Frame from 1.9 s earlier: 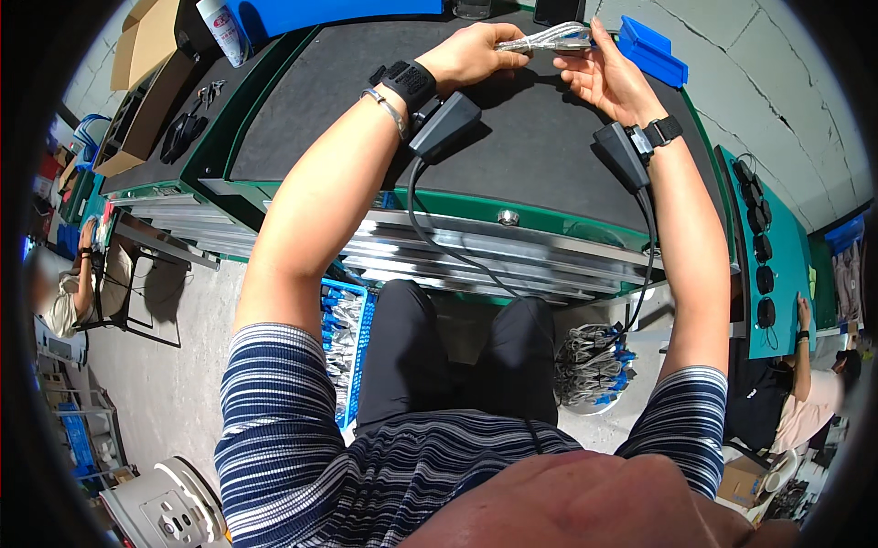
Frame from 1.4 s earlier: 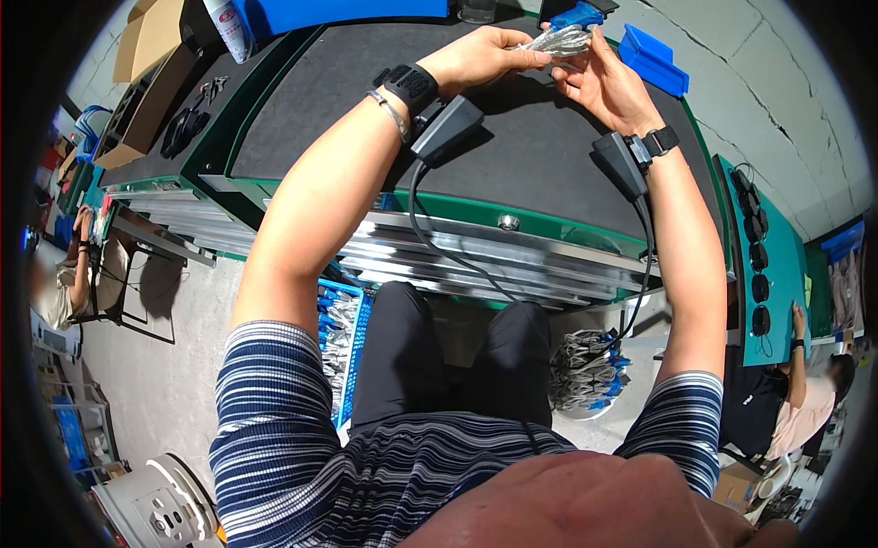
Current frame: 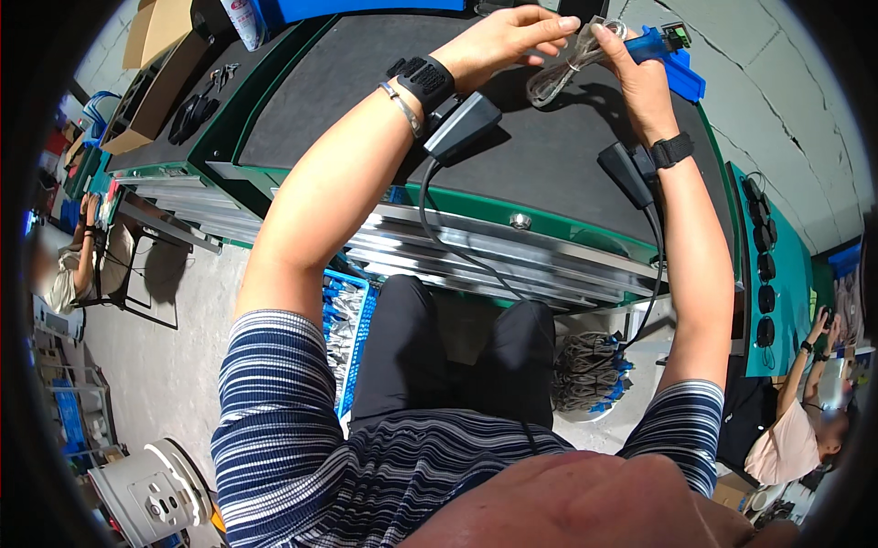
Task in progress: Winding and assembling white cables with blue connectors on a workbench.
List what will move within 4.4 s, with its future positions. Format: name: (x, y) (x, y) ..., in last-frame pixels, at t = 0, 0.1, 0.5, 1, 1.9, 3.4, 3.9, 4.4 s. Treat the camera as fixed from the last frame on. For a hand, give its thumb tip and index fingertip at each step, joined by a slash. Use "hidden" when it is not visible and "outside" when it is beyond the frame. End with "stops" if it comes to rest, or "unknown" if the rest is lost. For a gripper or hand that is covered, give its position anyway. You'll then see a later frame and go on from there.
coiled white cable with blue connector: (584, 55) (579, 51) (574, 52) (580, 52) (582, 58) (564, 57) (571, 48) (569, 46)
left hand: (573, 29)/(573, 39) (571, 25)/(570, 27) (552, 6)/(552, 19) (548, 4)/(547, 17) (547, 9)/(547, 25) (546, 83)/(539, 62) (548, 54)/(526, 46) (533, 31)/(532, 50)
right hand: (601, 33)/(588, 31) (587, 42)/(582, 33) (565, 60)/(552, 49) (572, 54)/(565, 61) (569, 62)/(562, 64) (604, 48)/(577, 57) (611, 51)/(596, 59) (615, 49)/(598, 54)

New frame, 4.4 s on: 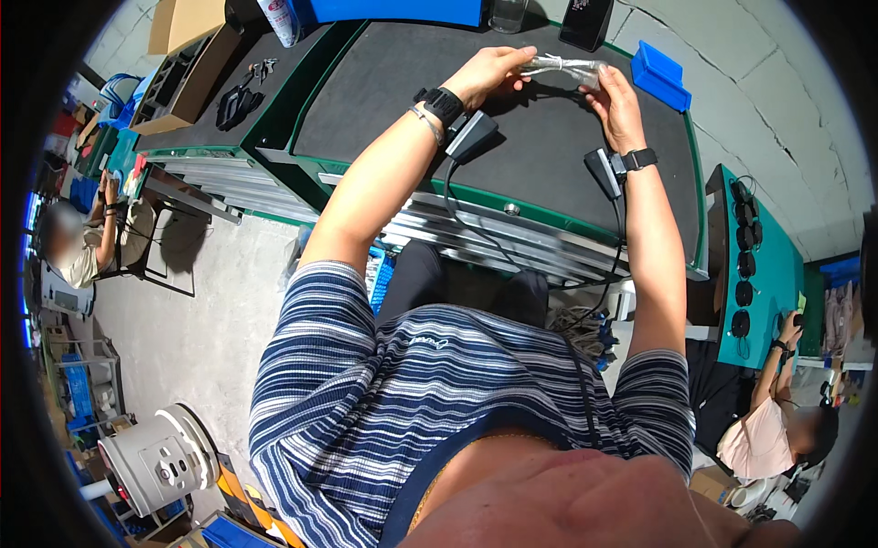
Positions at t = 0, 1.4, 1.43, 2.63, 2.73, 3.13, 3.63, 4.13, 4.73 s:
coiled white cable with blue connector: (565, 66) (586, 73) (587, 74) (593, 86) (592, 87) (584, 72) (564, 72) (562, 69) (559, 65)
left hand: (535, 54)/(534, 67) (550, 96)/(556, 64) (550, 96)/(557, 66) (558, 121)/(570, 109) (556, 125)/(568, 114) (559, 89)/(561, 90) (538, 86)/(533, 60) (543, 75)/(534, 48) (535, 52)/(526, 33)
right hand: (604, 69)/(590, 71) (613, 68)/(605, 67) (612, 69)/(604, 67) (623, 69)/(591, 62) (620, 69)/(590, 64) (605, 73)/(583, 61) (608, 67)/(577, 63) (598, 70)/(576, 60) (584, 81)/(576, 61)

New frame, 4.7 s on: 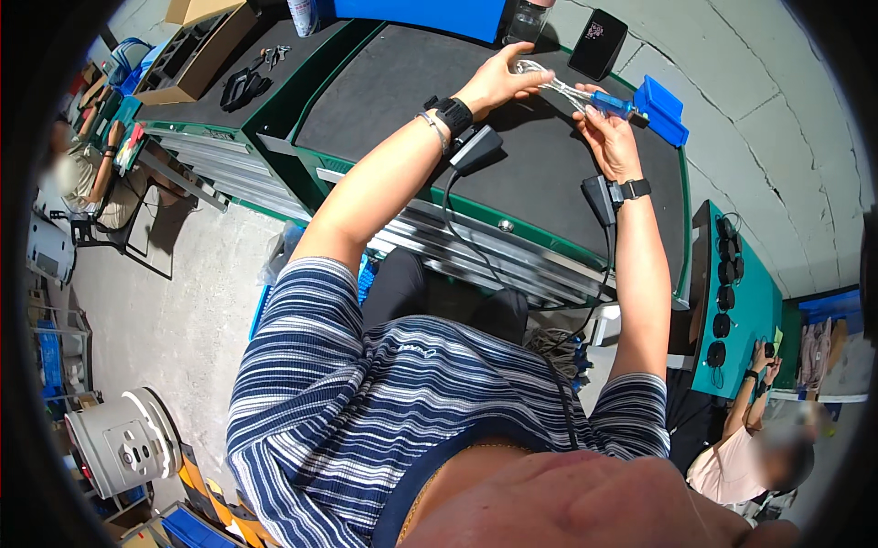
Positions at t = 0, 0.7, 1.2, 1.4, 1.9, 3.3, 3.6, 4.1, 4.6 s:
coiled white cable with blue connector: (567, 90) (581, 96) (575, 105) (581, 104) (579, 94) (587, 89) (586, 91) (586, 104) (586, 103)
left hand: (546, 75)/(540, 55) (552, 97)/(563, 82) (544, 71)/(539, 103) (544, 70)/(542, 92) (549, 97)/(550, 78) (553, 87)/(550, 106) (557, 91)/(551, 105) (552, 78)/(549, 112) (555, 87)/(556, 98)
right hand: (589, 108)/(584, 89) (618, 99)/(611, 97) (606, 98)/(584, 98) (614, 98)/(593, 98) (619, 97)/(600, 92) (631, 97)/(602, 97) (623, 97)/(599, 97) (624, 97)/(613, 112) (635, 97)/(605, 98)

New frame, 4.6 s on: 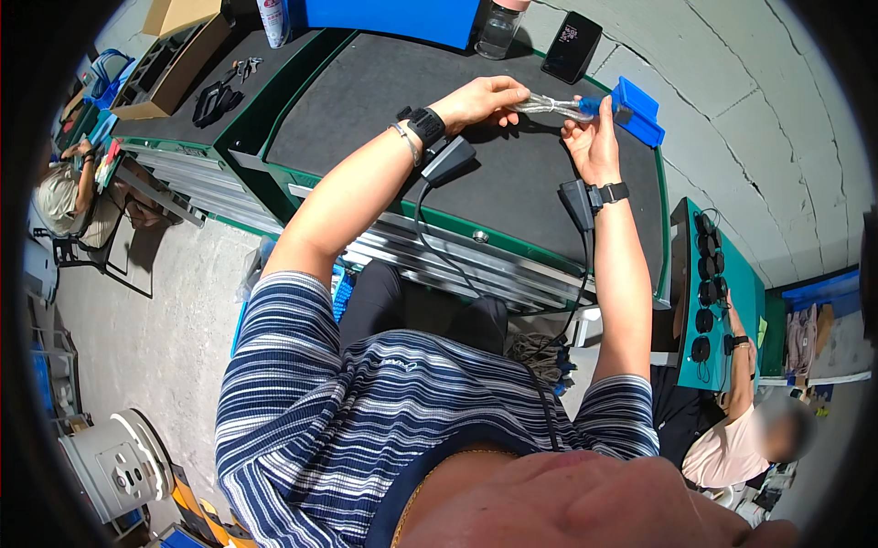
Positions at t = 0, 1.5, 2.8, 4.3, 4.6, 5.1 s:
left hand: (527, 92)/(529, 104) (528, 97)/(527, 112) (533, 96)/(534, 118) (528, 123)/(521, 111) stops
right hand: (610, 100)/(579, 102) (575, 103)/(563, 99) (591, 100)/(575, 101) (601, 97)/(582, 92) (623, 101)/(591, 92) (585, 102)/(573, 98)

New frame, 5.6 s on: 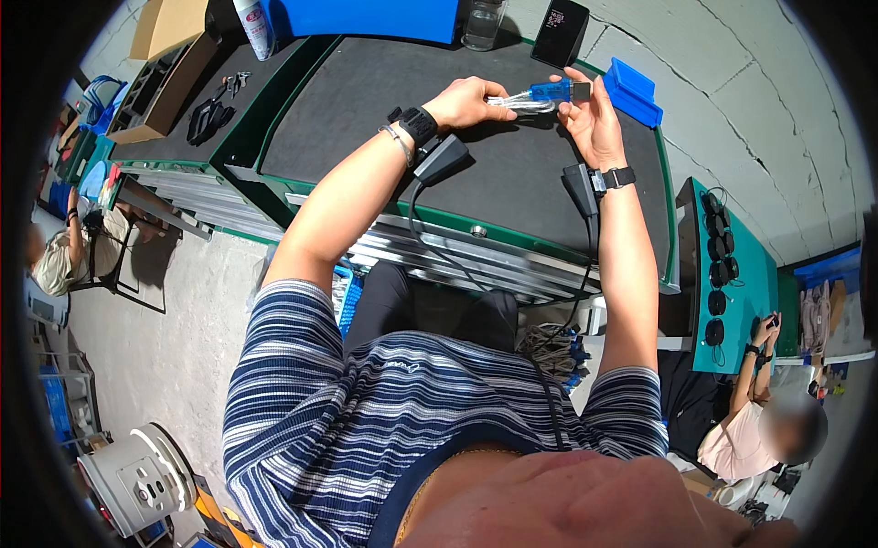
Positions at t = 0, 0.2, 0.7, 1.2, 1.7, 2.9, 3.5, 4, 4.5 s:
coiled white cable with blue connector: (530, 100) (524, 92) (535, 101) (420, 54) (263, 355) hidden hidden hidden hidden
left hand: (514, 118)/(506, 109) (509, 111)/(501, 100) (524, 99)/(524, 121) (406, 76)/(423, 92) (268, 354)/(282, 361) (311, 348)/(313, 346) (369, 186)/(372, 170) (393, 155)/(389, 145) (402, 164)/(400, 155)
right hand: (599, 80)/(568, 73) (577, 84)/(554, 86) (562, 96)/(550, 86) (543, 108)/(535, 101) (548, 105)/(539, 98) (609, 289)/(612, 265) (548, 396)/(545, 396) (535, 353)/(535, 365) (561, 352)/(554, 357)

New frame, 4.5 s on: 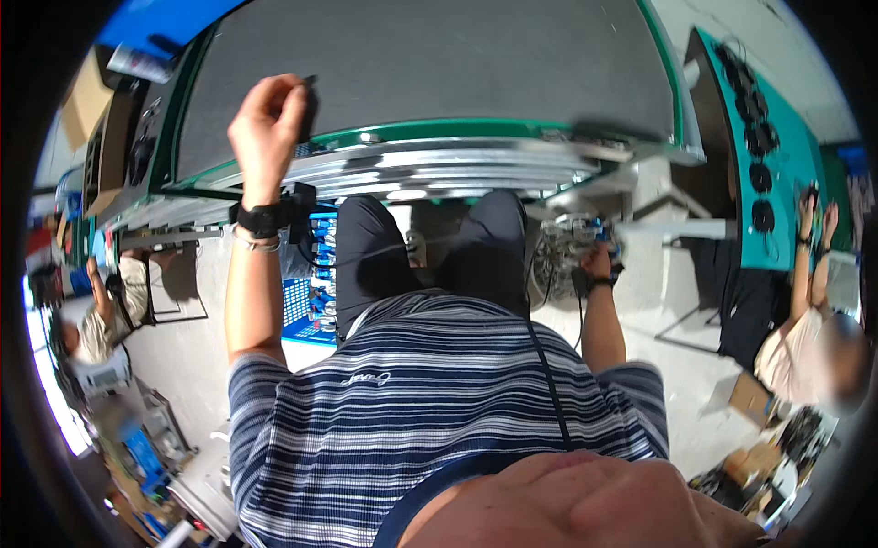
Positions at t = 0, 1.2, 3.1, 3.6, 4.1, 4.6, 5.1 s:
coiled white cable with blue connector: (583, 240) outside outside outside outside outside outside
left hand: (298, 88)/(296, 81) outside outside/(399, 1) outside/(401, 1) outside outside outside/(406, 7)
right hand: (596, 240)/(590, 246) outside outside outside outside outside outside

